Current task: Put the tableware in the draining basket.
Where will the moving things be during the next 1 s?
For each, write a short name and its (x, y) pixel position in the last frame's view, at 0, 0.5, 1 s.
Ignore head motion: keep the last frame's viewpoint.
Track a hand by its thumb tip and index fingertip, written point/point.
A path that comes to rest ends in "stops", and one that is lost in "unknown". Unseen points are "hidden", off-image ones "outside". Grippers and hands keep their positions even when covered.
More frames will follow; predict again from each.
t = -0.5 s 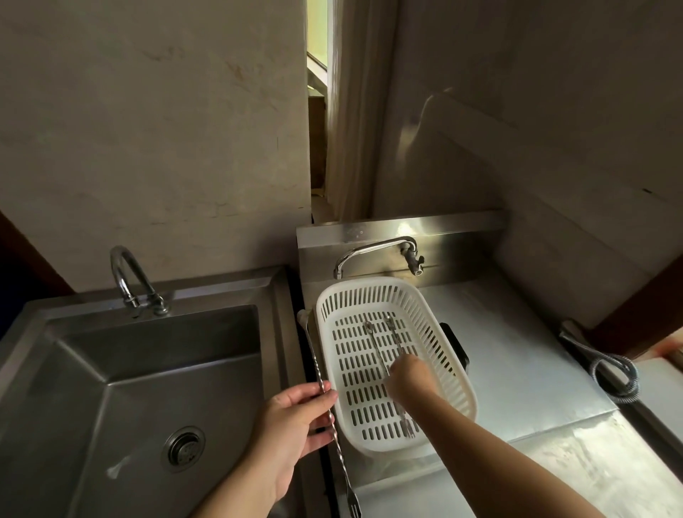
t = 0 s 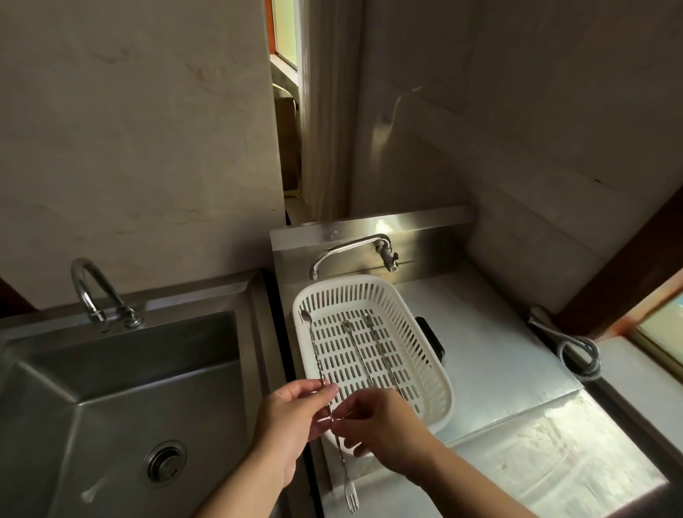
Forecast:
twisted metal bar spoon with fork end: (330, 411) (349, 375) (340, 384)
left hand: (337, 390)/(332, 388) (334, 417)/(322, 387) (342, 468)/(325, 410)
right hand: (329, 424)/(336, 426) (352, 383)/(349, 387) (349, 392)/(350, 389)

